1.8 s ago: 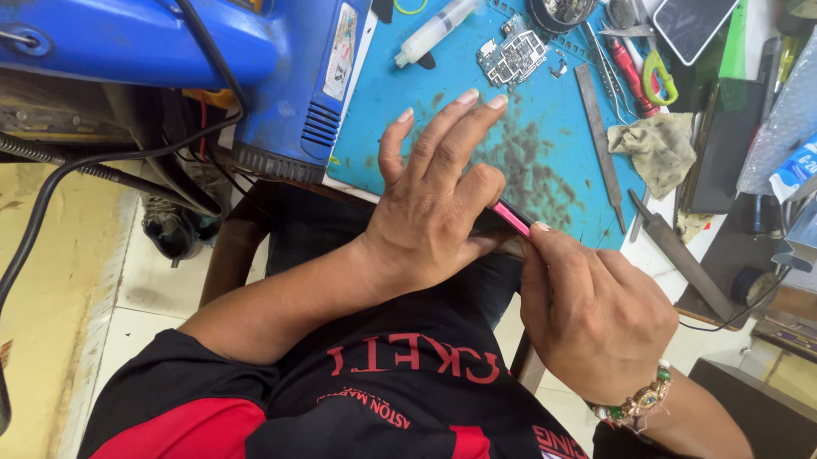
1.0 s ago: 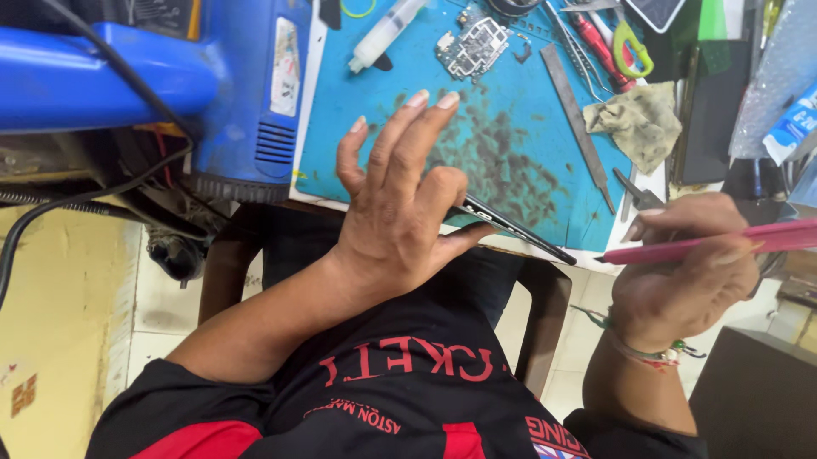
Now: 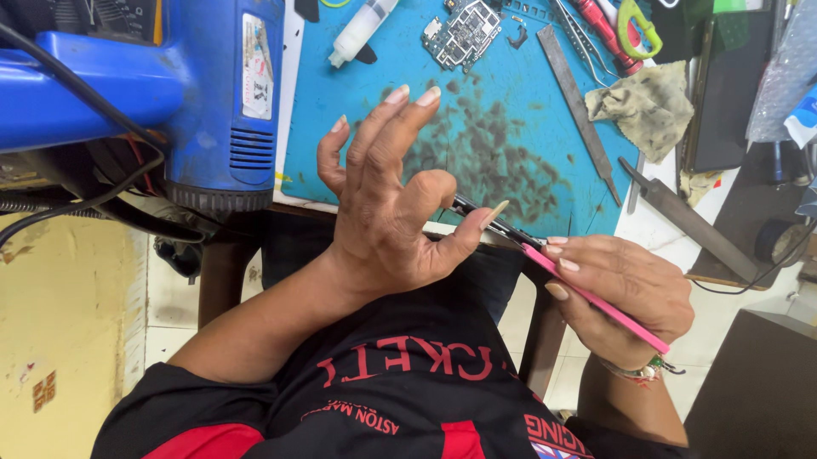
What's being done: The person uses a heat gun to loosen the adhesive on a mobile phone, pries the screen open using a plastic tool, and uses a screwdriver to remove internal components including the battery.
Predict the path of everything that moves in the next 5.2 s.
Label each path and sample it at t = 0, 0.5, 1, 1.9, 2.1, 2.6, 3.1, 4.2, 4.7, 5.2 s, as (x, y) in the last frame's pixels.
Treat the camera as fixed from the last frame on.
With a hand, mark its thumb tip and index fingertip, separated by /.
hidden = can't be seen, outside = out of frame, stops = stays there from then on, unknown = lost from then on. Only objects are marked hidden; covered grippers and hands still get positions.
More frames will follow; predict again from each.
black smartphone: (500, 229) (500, 227) (506, 233) (509, 232) (510, 233) (510, 232) (510, 233) (516, 241) (491, 219) (513, 236)
pink utility knife: (595, 298) (608, 307) (613, 318) (594, 305) (616, 320) (603, 309) (601, 303) (621, 317) (567, 285) (617, 322)
left hand: (491, 208)/(440, 198) (491, 207)/(441, 197) (495, 215)/(445, 205) (502, 216)/(453, 204) (503, 218)/(453, 206) (500, 215)/(454, 205) (501, 214)/(454, 205) (508, 224)/(459, 209) (466, 249)/(458, 208) (477, 238)/(455, 212)
right hand: (544, 271)/(563, 258) (564, 276)/(578, 266) (571, 290)/(588, 278) (554, 280)/(570, 267) (573, 287)/(590, 275) (561, 283)/(576, 270) (552, 270)/(568, 261) (580, 286)/(601, 277) (520, 263)/(542, 250) (573, 291)/(591, 283)

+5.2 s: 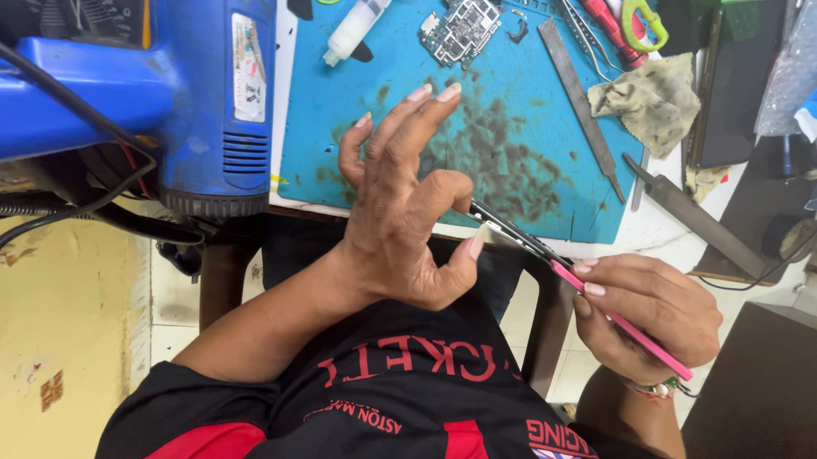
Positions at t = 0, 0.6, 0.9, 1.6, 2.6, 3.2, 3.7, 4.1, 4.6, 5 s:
black smartphone: (513, 233) (521, 239) (521, 241) (523, 238) (515, 220) (526, 225) (511, 204) (508, 195) stops
pink utility knife: (620, 320) (701, 316) (618, 164) hidden (565, 104) stops
curved metal tweezers: (586, 37) (586, 37) (586, 37) hidden (591, 283) (557, 184) (532, 110) (518, 98) stops
blue heat gun: (216, 89) (216, 89) (216, 89) (216, 89) (216, 89) (216, 89) (216, 89) (216, 89) (216, 89) (263, 182)
left hand: (476, 235)/(453, 209) (497, 208)/(457, 206) (504, 219)/(461, 209) (465, 212)/(463, 200) (466, 212)/(464, 196) (485, 210)/(468, 179) (477, 200)/(457, 131) (423, 264)/(402, 223) (81, 203)/(83, 165) unknown
right hand: (576, 289)/(594, 280) (680, 305)/(662, 282) (603, 173)/(615, 173) (656, 31)/outside (543, 262)/(577, 249) (524, 242)/(558, 209) (560, 133)/(563, 93) (520, 259)/(580, 183) (533, 248)/(603, 211) (575, 298)/(609, 281)

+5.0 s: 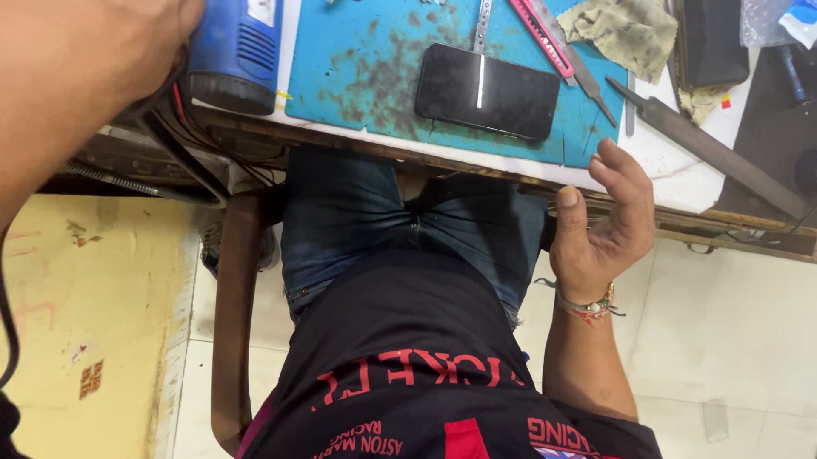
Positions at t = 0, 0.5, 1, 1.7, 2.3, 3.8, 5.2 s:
blue heat gun: (298, 101) (338, 180) (414, 195) (468, 274) (461, 274) (318, 195) outside
right hand: (565, 183)/(595, 164) (467, 239)/(439, 189) (392, 266)/(406, 171) (494, 300)/(467, 246) (506, 277)/(457, 257) (346, 153)/(303, 162) outside

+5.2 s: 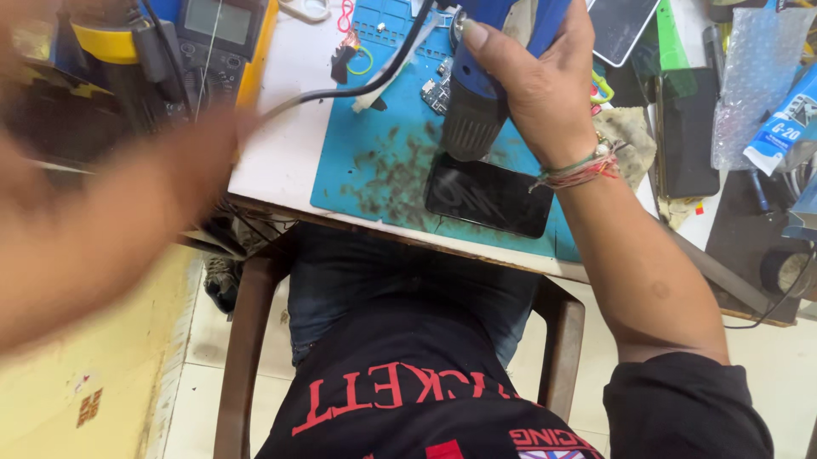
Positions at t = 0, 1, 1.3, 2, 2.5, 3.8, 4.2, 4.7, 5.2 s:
blue heat gun: (498, 51) (575, 63) (575, 71) (614, 88) (676, 302) (510, 353) (474, 339) (458, 339) (416, 320)
left hand: (277, 180)/(271, 87) (250, 438)/(254, 404) outside/(258, 415) (438, 226)/(427, 159) (419, 193)/(409, 153) (245, 385)/(184, 300) (339, 400)/(412, 317) (359, 358)/(381, 322) (310, 371)/(361, 294)
right hand: (479, 37)/outside (561, 57)/(594, 26) (566, 66)/(593, 32) (594, 107)/(640, 66) (577, 266)/(629, 203) (509, 343)/(544, 360) (482, 342)/(507, 349) (470, 341)/(486, 350) (427, 323)/(436, 329)

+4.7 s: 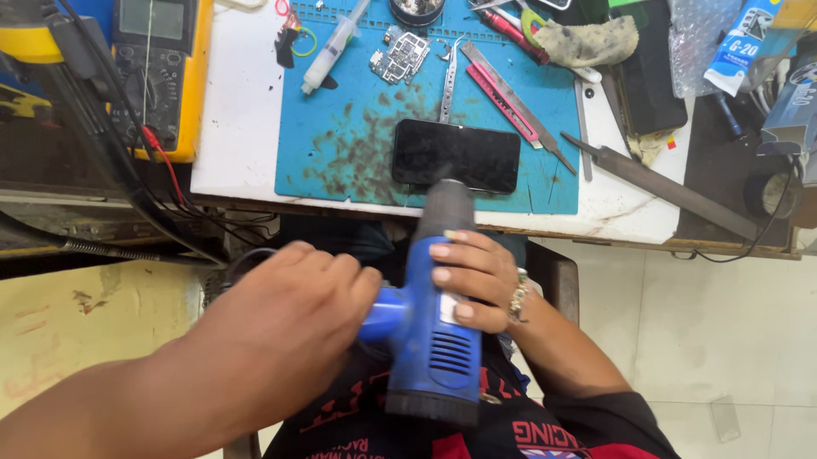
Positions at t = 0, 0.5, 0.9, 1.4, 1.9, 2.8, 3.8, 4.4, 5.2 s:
black smartphone: (456, 156) (456, 156) (456, 156) (456, 156) (456, 156) (436, 142) (439, 135) (436, 131) (448, 137)
blue heat gun: (437, 306) (392, 295) (249, 158) (218, 105) stops
left hand: (335, 337)/(352, 298) (288, 360)/(327, 274) (159, 181)/(193, 136) (122, 134)/(112, 108) outside/(19, 338) (406, 189)/(393, 85) (405, 187)/(386, 84) (398, 183)/(392, 101) (401, 171)/(399, 144)
right hand: (449, 306)/(462, 306) (403, 296)/(409, 295) (383, 310)/(430, 269) (381, 282)/(400, 258) (425, 222)/(443, 196) (453, 169)/(470, 107) (529, 155)/(558, 134) (529, 146)/(555, 123) (520, 142)/(525, 125)

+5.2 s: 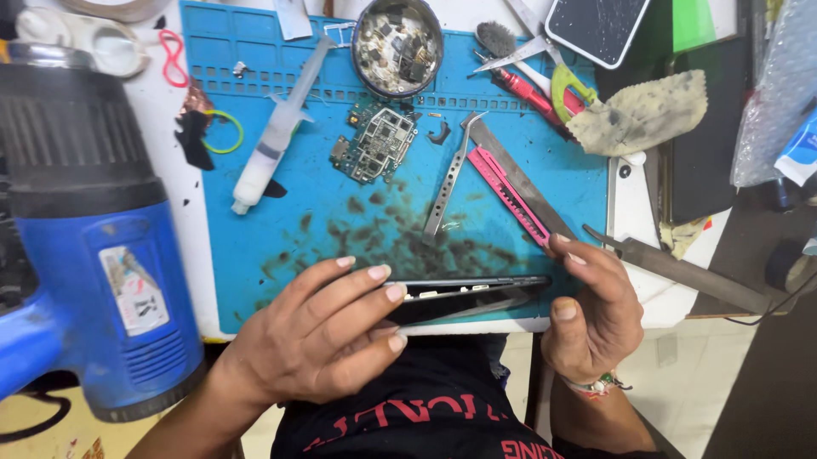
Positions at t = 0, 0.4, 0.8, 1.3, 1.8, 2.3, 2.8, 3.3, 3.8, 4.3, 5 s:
black smartphone: (465, 298) (461, 302) (454, 311) (461, 306) (471, 359) (523, 376) (529, 359) (505, 366) (484, 384) (440, 353) (438, 312)
left hand: (394, 327)/(393, 336) (384, 346)/(386, 349) (420, 380)/(387, 332) (455, 356)/(370, 280) (507, 389)/(419, 382) (558, 405)/(500, 404) (532, 456)/outside outside outside/(490, 351) outside/(443, 321) (414, 437)/(282, 297)
right hand: (564, 293)/(573, 254) (585, 302)/(574, 253) (538, 326)/(571, 257) (586, 322)/(603, 251) (578, 317)/(597, 254) (580, 315)/(595, 252) (562, 347)/(550, 289) (534, 430)/(485, 359) outside/(487, 359) (446, 435)/(497, 342) (452, 390)/(519, 325)

